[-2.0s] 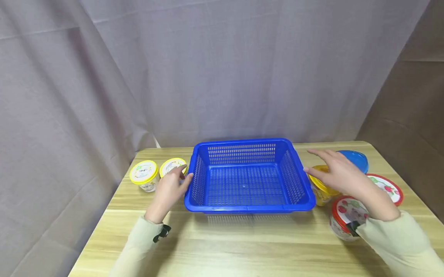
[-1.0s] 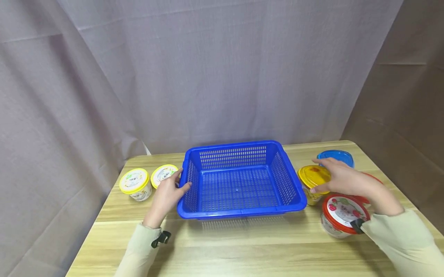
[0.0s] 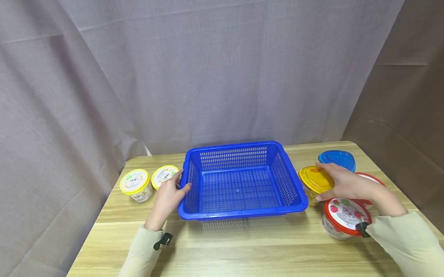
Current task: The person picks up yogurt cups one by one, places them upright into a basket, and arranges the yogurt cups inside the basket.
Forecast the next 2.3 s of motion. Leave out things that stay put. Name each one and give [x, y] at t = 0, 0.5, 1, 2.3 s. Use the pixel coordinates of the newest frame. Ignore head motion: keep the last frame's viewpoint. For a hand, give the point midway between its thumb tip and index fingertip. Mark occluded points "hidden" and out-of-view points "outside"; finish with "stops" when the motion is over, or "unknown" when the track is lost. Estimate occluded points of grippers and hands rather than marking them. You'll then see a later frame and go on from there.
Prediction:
yogurt cup with yellow triangular lid: [316, 185] [315, 182] [321, 173] [299, 142]
right hand: [321, 180] [320, 177] [327, 169] [307, 136]

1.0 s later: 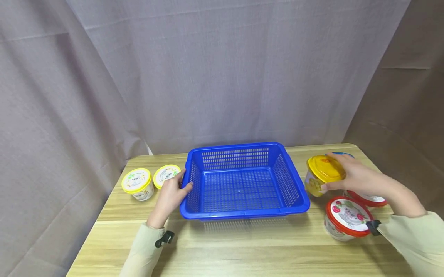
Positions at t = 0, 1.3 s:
yogurt cup with yellow triangular lid: [323, 175] [301, 143]
right hand: [330, 170] [309, 137]

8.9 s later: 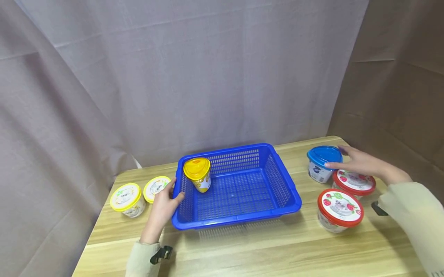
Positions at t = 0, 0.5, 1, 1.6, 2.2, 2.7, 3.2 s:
yogurt cup with blue triangular lid: [324, 163] [324, 163] [324, 164] [324, 163] [324, 160] [319, 148] [312, 141]
right hand: [340, 156] [339, 158] [339, 159] [338, 159] [340, 155] [335, 144] [328, 137]

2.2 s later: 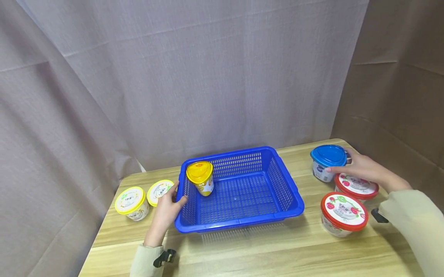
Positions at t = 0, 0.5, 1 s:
yogurt cup with blue triangular lid: [327, 162] [322, 150] [315, 144]
right hand: [343, 157] [337, 146] [330, 139]

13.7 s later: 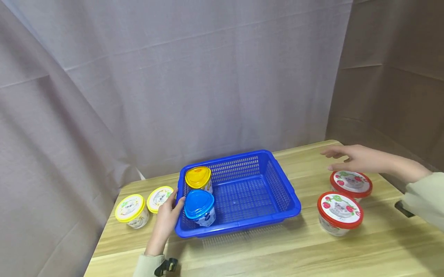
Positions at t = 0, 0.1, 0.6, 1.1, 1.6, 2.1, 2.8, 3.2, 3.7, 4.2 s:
strawberry yogurt tub with red-rimmed lid: [350, 185] [350, 185] [350, 185] [350, 185] [350, 185] [351, 186] [351, 185] [351, 186] [352, 184] [356, 179]
right hand: [331, 162] [337, 162] [357, 165] [371, 166] [368, 175] [366, 181] [366, 182] [366, 183] [367, 182] [371, 174]

